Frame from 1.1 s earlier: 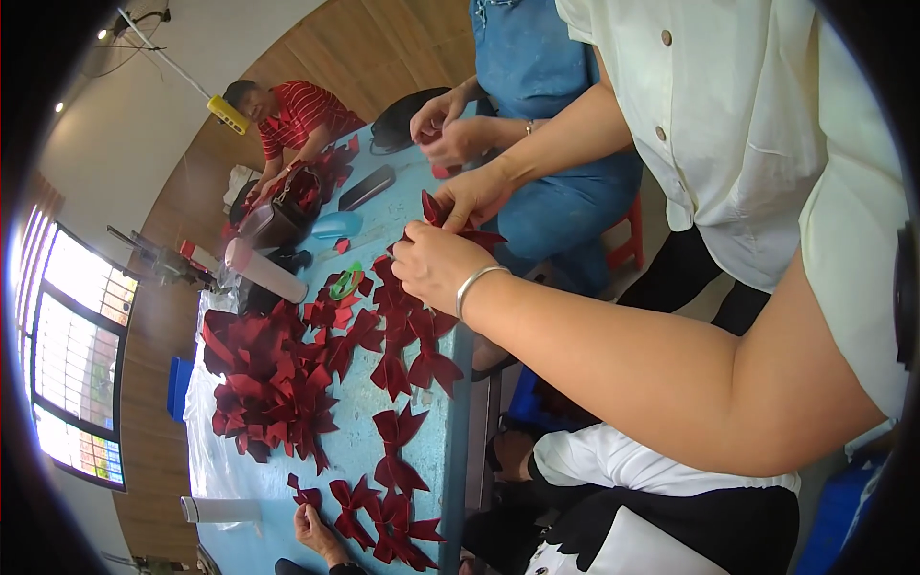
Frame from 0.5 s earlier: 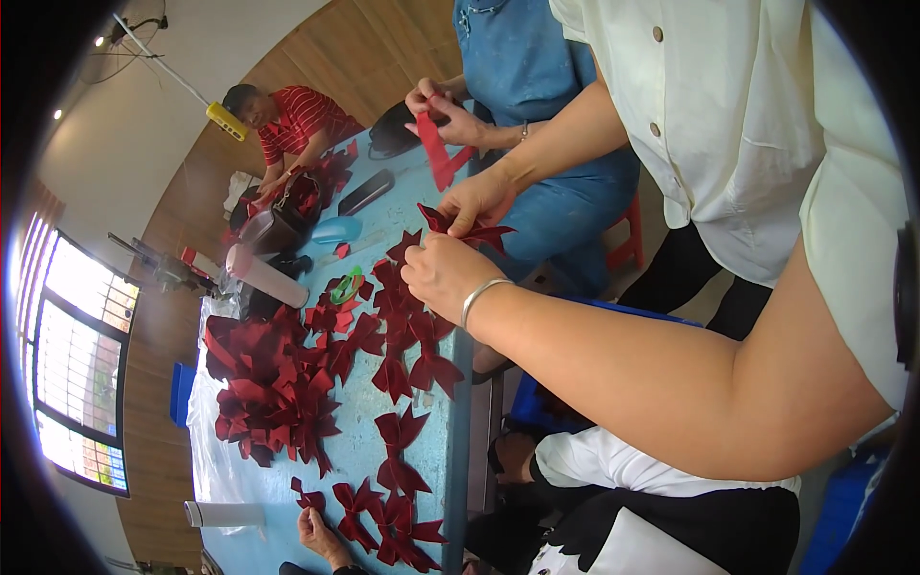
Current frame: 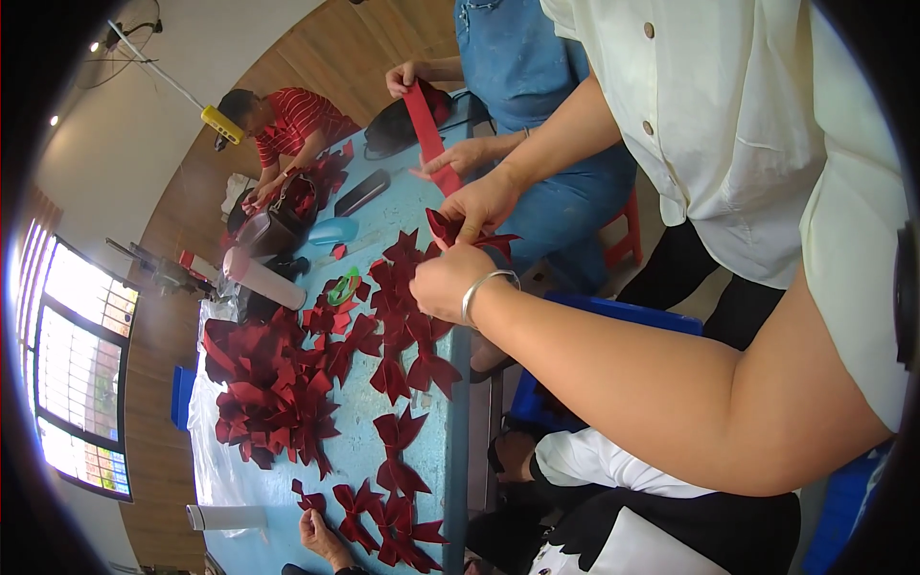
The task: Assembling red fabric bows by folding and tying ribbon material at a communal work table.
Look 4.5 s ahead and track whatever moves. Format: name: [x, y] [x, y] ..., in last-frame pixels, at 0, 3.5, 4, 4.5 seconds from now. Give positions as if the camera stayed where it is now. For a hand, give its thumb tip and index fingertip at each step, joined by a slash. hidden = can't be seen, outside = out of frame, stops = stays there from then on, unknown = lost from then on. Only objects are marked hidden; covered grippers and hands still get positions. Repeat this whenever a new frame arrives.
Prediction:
right hand: [441, 298]/[441, 292] [500, 468]/[500, 444] [499, 472]/[502, 445] [480, 436]/[482, 407]

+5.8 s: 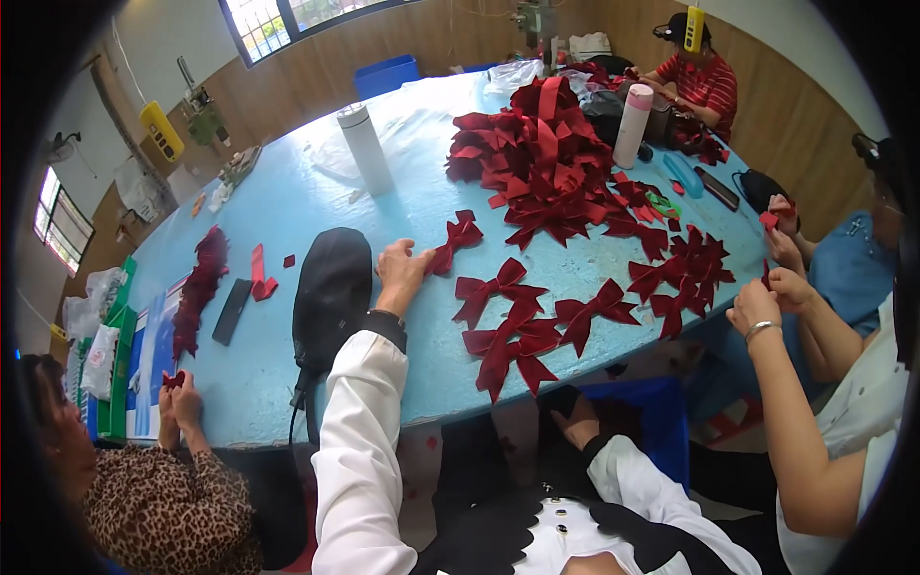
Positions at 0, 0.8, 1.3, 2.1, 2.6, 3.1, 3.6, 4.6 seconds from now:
dark red ribbon bow: [454, 241] [442, 254] [492, 247] [490, 259] [492, 263] [484, 264] [486, 266] [476, 284]
left hand: [429, 249]/[417, 246] [437, 253]/[447, 244] [465, 251]/[471, 248] [491, 280]/[497, 278] [488, 285]/[493, 279] [487, 276]/[491, 272] [487, 272]/[493, 266] [470, 265]/[477, 262]
right hand: [554, 413]/[581, 393] [522, 249]/[520, 252] [501, 250]/[501, 254] [501, 259]/[502, 259] [514, 249]/[510, 250] [499, 257]/[502, 269] [501, 264]/[502, 274] [508, 258]/[506, 270]

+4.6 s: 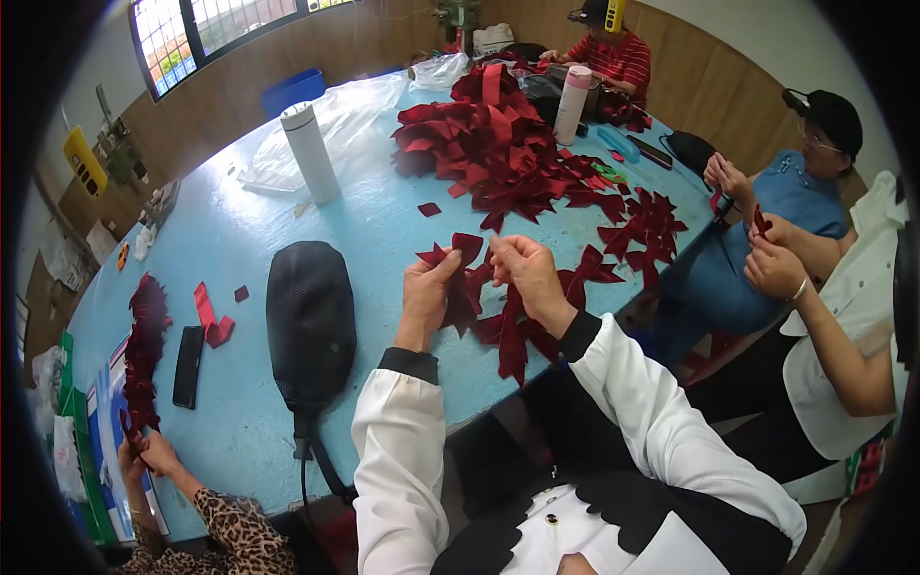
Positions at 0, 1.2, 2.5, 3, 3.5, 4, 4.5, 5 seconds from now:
left hand: [452, 253]/[456, 250] [446, 249]/[450, 245] [451, 249]/[459, 247] [473, 270]/[470, 251] [476, 270]/[472, 252] [453, 254]/[449, 249] [474, 271]/[474, 264] [469, 277]/[472, 268]
right hand: [493, 238]/[490, 251] [466, 267]/[470, 271] [475, 255]/[473, 258] [492, 242]/[485, 244] [482, 236]/[482, 242] [475, 286]/[475, 285] [494, 262]/[488, 267] [502, 257]/[495, 262]

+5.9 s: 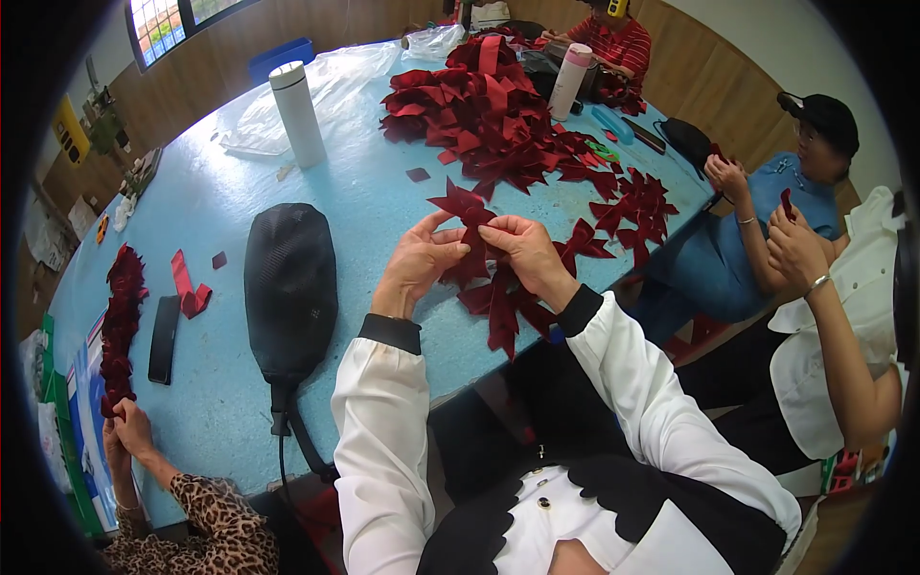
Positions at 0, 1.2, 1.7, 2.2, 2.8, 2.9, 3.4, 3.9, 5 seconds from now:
left hand: [461, 243]/[460, 215] [465, 236]/[468, 233] [452, 220]/[455, 228] [448, 219]/[452, 222] [441, 217]/[445, 219] stops
right hand: [484, 228]/[483, 228] [475, 222]/[471, 223] [468, 225]/[463, 222] [469, 218]/[462, 214] [471, 217]/[465, 213] [471, 217]/[465, 212] [469, 213]/[460, 209] [472, 229]/[465, 226] [487, 230]/[479, 225]

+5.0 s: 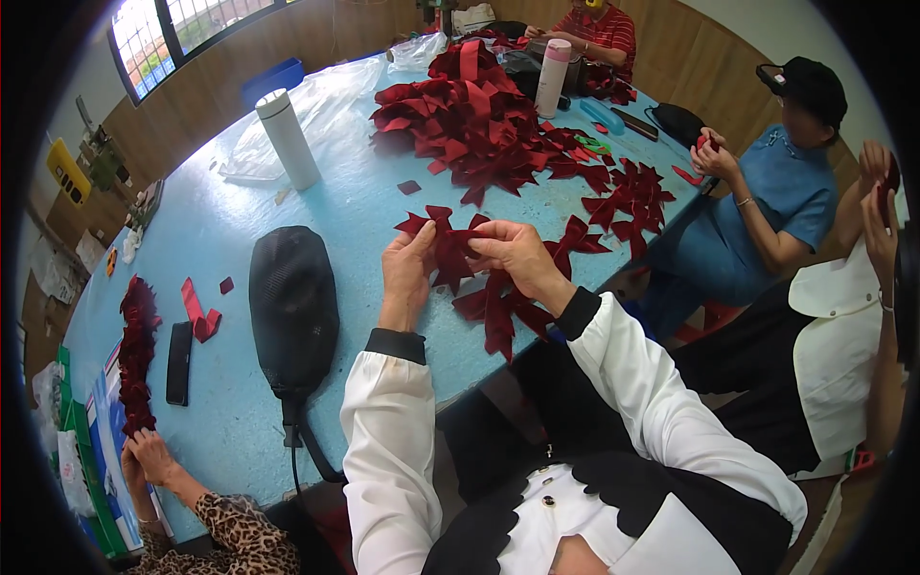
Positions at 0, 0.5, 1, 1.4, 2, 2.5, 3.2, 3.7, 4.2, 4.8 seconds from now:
left hand: [429, 225]/[432, 225] [443, 232]/[441, 227] [448, 235]/[442, 227] [459, 247]/[457, 230] [456, 247]/[457, 233] [464, 258]/[458, 225] [454, 249]/[450, 223] [469, 249]/[462, 218] [470, 250]/[463, 215] [445, 237]/[441, 220]
right hand: [475, 237]/[468, 233] [481, 230]/[477, 227] [470, 240]/[471, 236] [477, 234]/[474, 238] [477, 233]/[478, 240] [480, 237]/[478, 240] [471, 241]/[470, 248] [480, 236]/[477, 241] [482, 225]/[474, 232] [489, 212]/[482, 221]

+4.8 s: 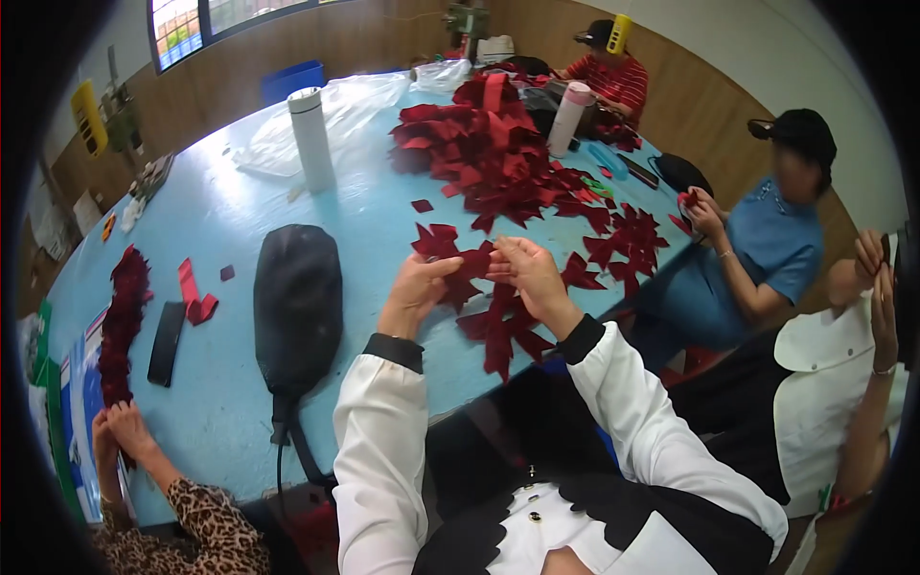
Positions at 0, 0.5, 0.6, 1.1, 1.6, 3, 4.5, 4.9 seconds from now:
right hand: [502, 241]/[494, 248] [484, 265]/[487, 258] [483, 267]/[486, 257] [481, 275]/[485, 263] [487, 258]/[489, 258] [488, 257]/[489, 255] [493, 249]/[494, 250] [489, 257]/[487, 254]

